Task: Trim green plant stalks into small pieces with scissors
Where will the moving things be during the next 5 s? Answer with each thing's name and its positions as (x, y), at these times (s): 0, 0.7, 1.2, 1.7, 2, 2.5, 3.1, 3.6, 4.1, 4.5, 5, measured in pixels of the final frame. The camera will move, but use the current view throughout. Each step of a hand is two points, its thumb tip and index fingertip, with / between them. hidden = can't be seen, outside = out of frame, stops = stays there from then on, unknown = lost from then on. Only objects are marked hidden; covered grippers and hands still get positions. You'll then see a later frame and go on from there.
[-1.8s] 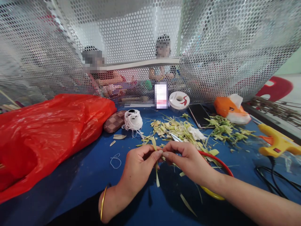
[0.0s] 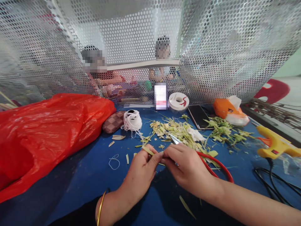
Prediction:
green leafy plant stalk: (158, 158) (157, 152) (157, 158) (155, 154) (157, 156) (163, 160) (164, 162) (163, 167) stops
left hand: (163, 150)/(158, 161) (159, 144)/(154, 154) (164, 153)/(160, 161) (159, 145)/(158, 154) (161, 148)/(160, 155) (161, 148)/(161, 146) (165, 157)/(162, 157) (164, 154)/(161, 157) (163, 156)/(161, 159) (164, 154)/(161, 157) (164, 153)/(160, 160)
right hand: (164, 157)/(165, 165) (166, 154)/(166, 154) (169, 150)/(170, 156) (167, 147)/(167, 152) (165, 148)/(166, 152) (166, 152)/(166, 154) (165, 151)/(164, 154) (163, 158)/(164, 160) (163, 159)/(165, 163) (164, 157)/(165, 161) (164, 160)/(165, 163)

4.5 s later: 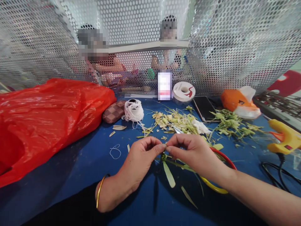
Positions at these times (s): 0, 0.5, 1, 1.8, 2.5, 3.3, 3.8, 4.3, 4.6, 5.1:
right hand: (167, 148)/(168, 153) (167, 152)/(168, 155) (164, 145)/(166, 149) (165, 146)/(168, 151) (164, 144)/(166, 146) (165, 146)/(165, 150) (166, 147)/(168, 153) (165, 146)/(168, 150) stops

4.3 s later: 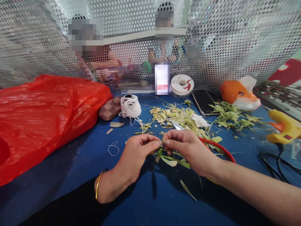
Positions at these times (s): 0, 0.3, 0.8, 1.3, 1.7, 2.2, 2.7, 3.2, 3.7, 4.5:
green leafy plant stalk: (162, 154) (163, 153) (162, 154) (161, 154) (161, 152) (162, 152) (161, 151) (161, 152) (166, 146) (166, 146)
right hand: (162, 142)/(165, 146) (162, 142)/(165, 146) (163, 141)/(164, 145) (163, 141)/(165, 145) (163, 139)/(165, 143) (164, 138)/(168, 144) (162, 140)/(165, 144) (159, 141)/(164, 145) (168, 129)/(169, 139) (171, 125)/(166, 133)

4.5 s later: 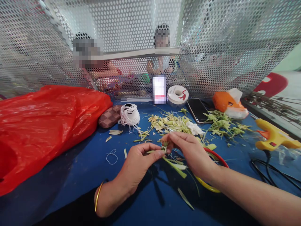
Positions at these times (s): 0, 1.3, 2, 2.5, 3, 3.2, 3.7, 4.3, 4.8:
green leafy plant stalk: (165, 154) (157, 143) (164, 157) (163, 151) (160, 152) (160, 150) (160, 153) (162, 155) (165, 160)
left hand: (166, 151)/(164, 152) (158, 143)/(157, 138) (169, 157)/(165, 164) (165, 148)/(165, 150) (166, 151)/(159, 152) (160, 142)/(162, 151) (164, 148)/(161, 155) (162, 146)/(164, 159) (173, 163)/(169, 172)
right hand: (169, 133)/(164, 141) (170, 135)/(163, 133) (164, 144)/(168, 151) (165, 137)/(166, 144) (166, 145)/(167, 151) (167, 143)/(168, 149) (165, 145)/(169, 152) (166, 142)/(166, 150) (165, 150)/(173, 157)

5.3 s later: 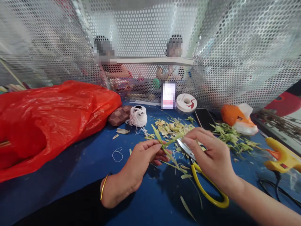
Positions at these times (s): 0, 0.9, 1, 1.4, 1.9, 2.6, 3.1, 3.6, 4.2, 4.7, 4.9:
green leafy plant stalk: (165, 146) (162, 141) (163, 142) (177, 165) (173, 193) (163, 190) (172, 200) (171, 181) (165, 192) (164, 190) (159, 187)
left hand: (163, 143)/(168, 145) (162, 143)/(161, 143) (159, 137)/(162, 142) (184, 167)/(177, 170) (181, 195)/(177, 213) (170, 203)/(177, 220) (177, 211)/(182, 225) (153, 165)/(173, 177) (176, 200)/(176, 199) (169, 187)/(169, 194) (168, 182)/(167, 188)
right hand: (184, 139)/(183, 146) (170, 149)/(172, 159) (172, 142)/(171, 150) (178, 162)/(183, 171) (173, 183)/(179, 193) (167, 191)/(167, 195) (180, 189)/(176, 194) (184, 180)/(182, 184) (181, 185)/(177, 182) (167, 216)/(159, 211) (164, 218)/(155, 206)

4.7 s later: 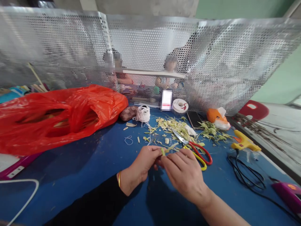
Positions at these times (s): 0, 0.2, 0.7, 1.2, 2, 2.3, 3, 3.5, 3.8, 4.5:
green leafy plant stalk: (165, 151) (162, 150) (160, 146) (163, 152) (162, 150) (160, 153) (168, 149) (165, 145) (165, 147) (166, 152)
left hand: (168, 150)/(167, 156) (167, 146)/(166, 153) (160, 140)/(162, 143) (166, 146)/(167, 144) (160, 139)/(171, 148) (161, 141)/(172, 148) (172, 150)/(172, 147) (167, 145)/(167, 144) (168, 145)/(167, 148) (171, 151)/(174, 150)
right hand: (167, 160)/(162, 161) (165, 163)/(160, 161) (165, 159)/(159, 155) (171, 153)/(166, 148) (166, 157)/(159, 153) (165, 157)/(161, 159) (172, 150)/(171, 154) (178, 148)/(172, 142) (173, 148)/(166, 149) (173, 149)/(170, 155)

